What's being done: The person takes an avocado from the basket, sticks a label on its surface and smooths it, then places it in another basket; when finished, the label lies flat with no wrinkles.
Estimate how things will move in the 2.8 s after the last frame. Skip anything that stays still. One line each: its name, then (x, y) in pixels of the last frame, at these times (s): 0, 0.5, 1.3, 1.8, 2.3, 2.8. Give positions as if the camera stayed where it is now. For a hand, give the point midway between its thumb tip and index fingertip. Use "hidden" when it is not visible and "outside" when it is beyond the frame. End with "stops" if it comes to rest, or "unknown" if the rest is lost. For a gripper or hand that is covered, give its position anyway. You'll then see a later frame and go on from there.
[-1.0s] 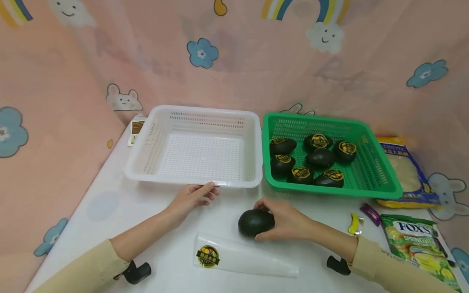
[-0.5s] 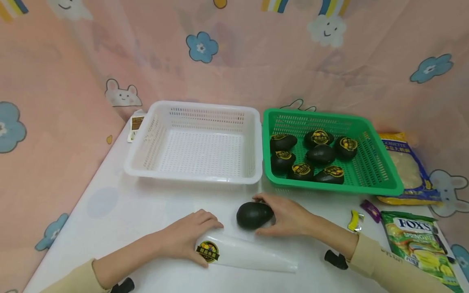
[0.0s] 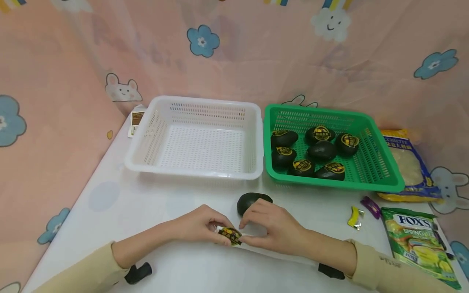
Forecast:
dark green avocado: (254, 204) (254, 204) (254, 204) (250, 200) (252, 200) (278, 203)
round black and yellow label: (229, 235) (246, 223) (251, 202) (249, 204) (249, 203) (273, 203)
white label backing strip: (265, 249) (264, 246) (262, 240) stops
left hand: (232, 243) (230, 244) (241, 207) (251, 204) (256, 204) (283, 205)
right hand: (242, 235) (255, 221) (262, 202) (255, 202) (279, 191) (303, 184)

